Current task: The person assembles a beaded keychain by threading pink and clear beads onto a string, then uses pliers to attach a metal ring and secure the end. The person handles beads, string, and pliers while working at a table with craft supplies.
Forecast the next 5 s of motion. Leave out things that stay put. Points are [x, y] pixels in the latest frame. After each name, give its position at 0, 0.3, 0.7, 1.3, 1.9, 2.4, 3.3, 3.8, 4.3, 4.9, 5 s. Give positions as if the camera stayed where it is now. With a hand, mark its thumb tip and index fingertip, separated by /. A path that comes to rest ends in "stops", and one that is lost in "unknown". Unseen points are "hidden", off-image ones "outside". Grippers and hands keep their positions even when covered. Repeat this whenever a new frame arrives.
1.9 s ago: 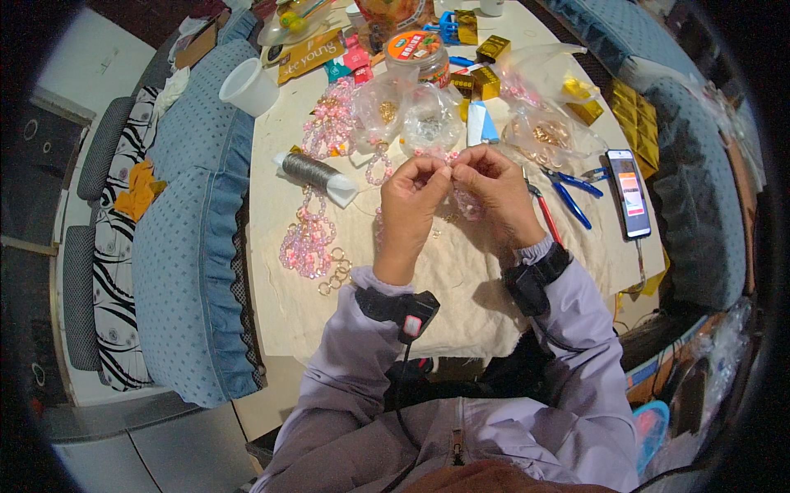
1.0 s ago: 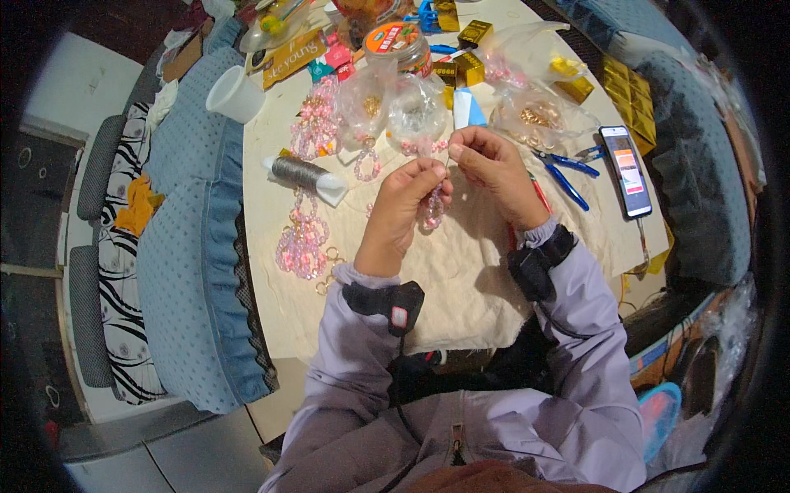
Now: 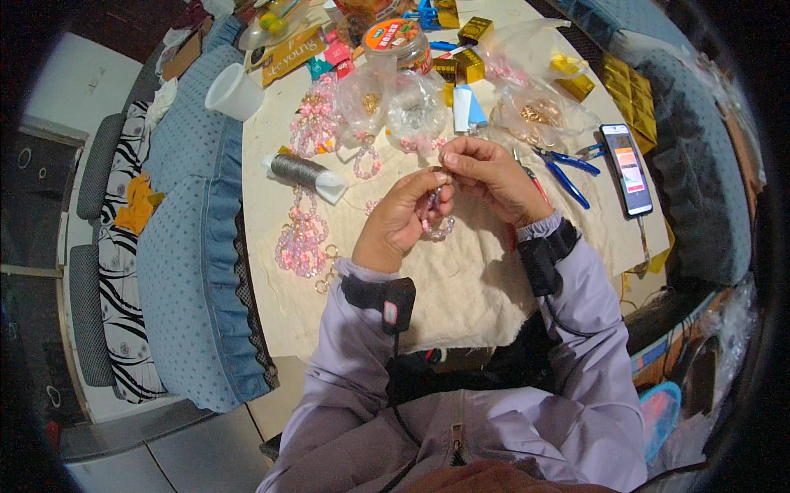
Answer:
pink and clear beaded loop: [436, 218] [434, 211] [436, 205] [445, 202] [443, 198] [443, 199] stops
gold metal ring clasp: hidden hidden hidden hidden [420, 184] [422, 183] [433, 160] stops
left hand: [440, 173]/[442, 178] [439, 170]/[446, 179] [441, 170]/[447, 170] [447, 173]/[452, 179] [404, 165]/[408, 156] [420, 189]/[417, 182] [427, 163]/[422, 164] [429, 166]/[426, 167] [427, 160]/[424, 154] stops
right hand: [451, 153]/[444, 156] [452, 145]/[445, 150] [457, 137]/[452, 140] [455, 147]/[455, 152] [458, 150]/[457, 156] [453, 159]/[455, 159] [441, 163]/[445, 164] [441, 163]/[446, 165] [440, 159]/[442, 163] stops

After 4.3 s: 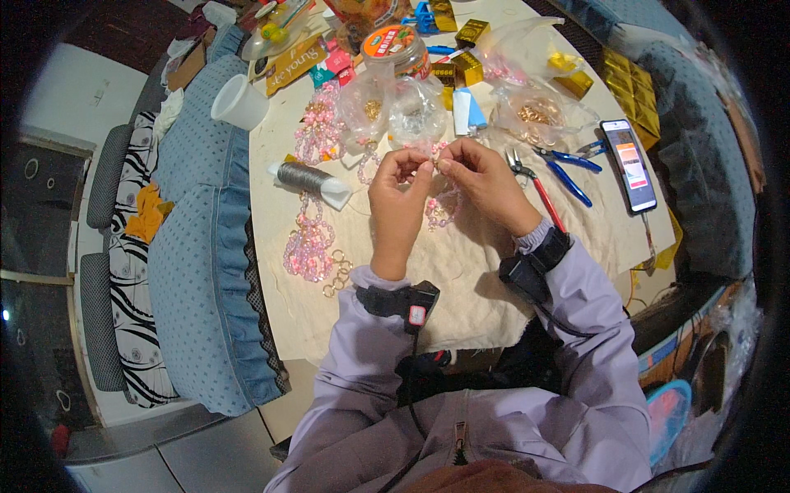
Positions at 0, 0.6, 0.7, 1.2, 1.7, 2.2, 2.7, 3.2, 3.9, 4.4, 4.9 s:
pink and clear beaded loop: [441, 207] [440, 205] [440, 205] [442, 204] [441, 205] [436, 206] [441, 203] [427, 209] [422, 221] [424, 223] [421, 216]
left hand: [428, 164]/[425, 159] [425, 164]/[426, 158] [426, 165]/[427, 157] [429, 167]/[430, 161] [428, 169]/[425, 160] [428, 169]/[427, 161] [445, 171]/[450, 166] [436, 171]/[440, 173] [429, 181]/[436, 182] [428, 178]/[436, 178] [427, 171]/[435, 161]
right hand: [441, 163]/[444, 166] [440, 165]/[440, 164] [441, 165]/[440, 162] [441, 165]/[441, 160] [440, 167]/[440, 167] [439, 166]/[436, 168] [447, 147]/[441, 150] [444, 156]/[440, 154] [444, 162]/[435, 163] [446, 160]/[435, 161] [440, 162]/[438, 160]

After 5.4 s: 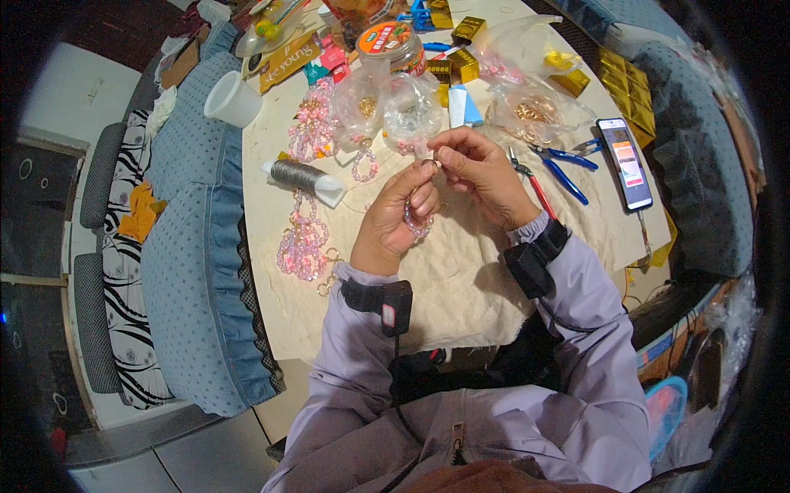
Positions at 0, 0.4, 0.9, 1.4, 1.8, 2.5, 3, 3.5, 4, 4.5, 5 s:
pink and clear beaded loop: [417, 217] [418, 219] [417, 218] [419, 220] [423, 209] [431, 205] [425, 211] [415, 204] [415, 207] [415, 207] [409, 181]
left hand: [424, 168]/[429, 165] [422, 167]/[425, 172] [423, 165]/[425, 172] [421, 168]/[419, 179] [431, 168]/[435, 165] [439, 176]/[444, 173] [434, 174]/[439, 177] [426, 173]/[430, 174] [424, 173]/[431, 170] [424, 175]/[429, 172] [431, 171]/[431, 169]
right hand: [441, 151]/[433, 147] [437, 156]/[433, 151] [442, 150]/[436, 147] [437, 160]/[433, 158] [448, 145]/[443, 146] [446, 144]/[442, 147] [442, 150]/[438, 151] [446, 148]/[443, 149] [447, 155]/[450, 149] [444, 171]/[446, 164] [447, 173]/[444, 163]

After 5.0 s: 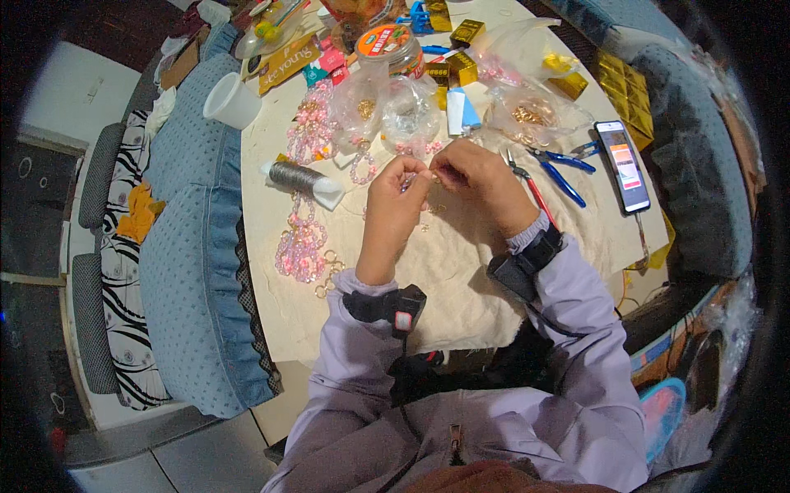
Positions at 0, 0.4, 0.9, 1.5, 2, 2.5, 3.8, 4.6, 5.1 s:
pink and clear beaded loop: [407, 184] [404, 183] [403, 181] [417, 209] [419, 208] [419, 210] [422, 213] [422, 201] [423, 204]
right hand: [444, 175]/[442, 165] [438, 177]/[436, 168] [432, 165]/[432, 164] [444, 158]/[445, 150] [442, 169]/[444, 158] stops

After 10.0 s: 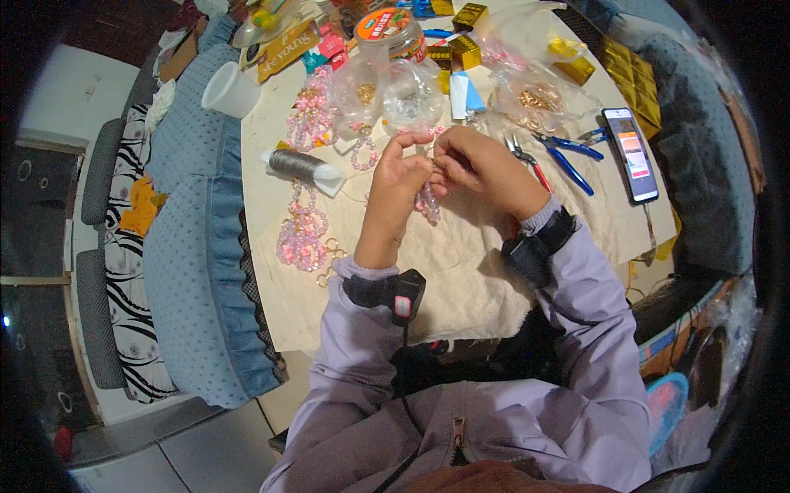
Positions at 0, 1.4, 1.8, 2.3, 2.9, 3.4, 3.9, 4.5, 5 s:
pink and clear beaded loop: [427, 201] [426, 201] [431, 197] [436, 195] [434, 184] [437, 179] [439, 171] [445, 176] [441, 170]
gold metal ring clasp: [431, 155] hidden hidden hidden hidden hidden hidden hidden [411, 159]
left hand: [432, 166]/[427, 138] [434, 166]/[428, 147] [431, 164]/[430, 147] [427, 161]/[432, 148] [424, 155]/[425, 145] [422, 150]/[417, 148] [421, 149]/[416, 149] [421, 151]/[415, 147] [428, 148]/[403, 124]
right hand: [443, 163]/[446, 154] [451, 158]/[452, 151] [449, 159]/[449, 149] [446, 158]/[445, 148] [457, 161]/[431, 123] [438, 175]/[429, 127] [440, 165]/[434, 140] [440, 160]/[444, 148] [442, 158]/[445, 145]

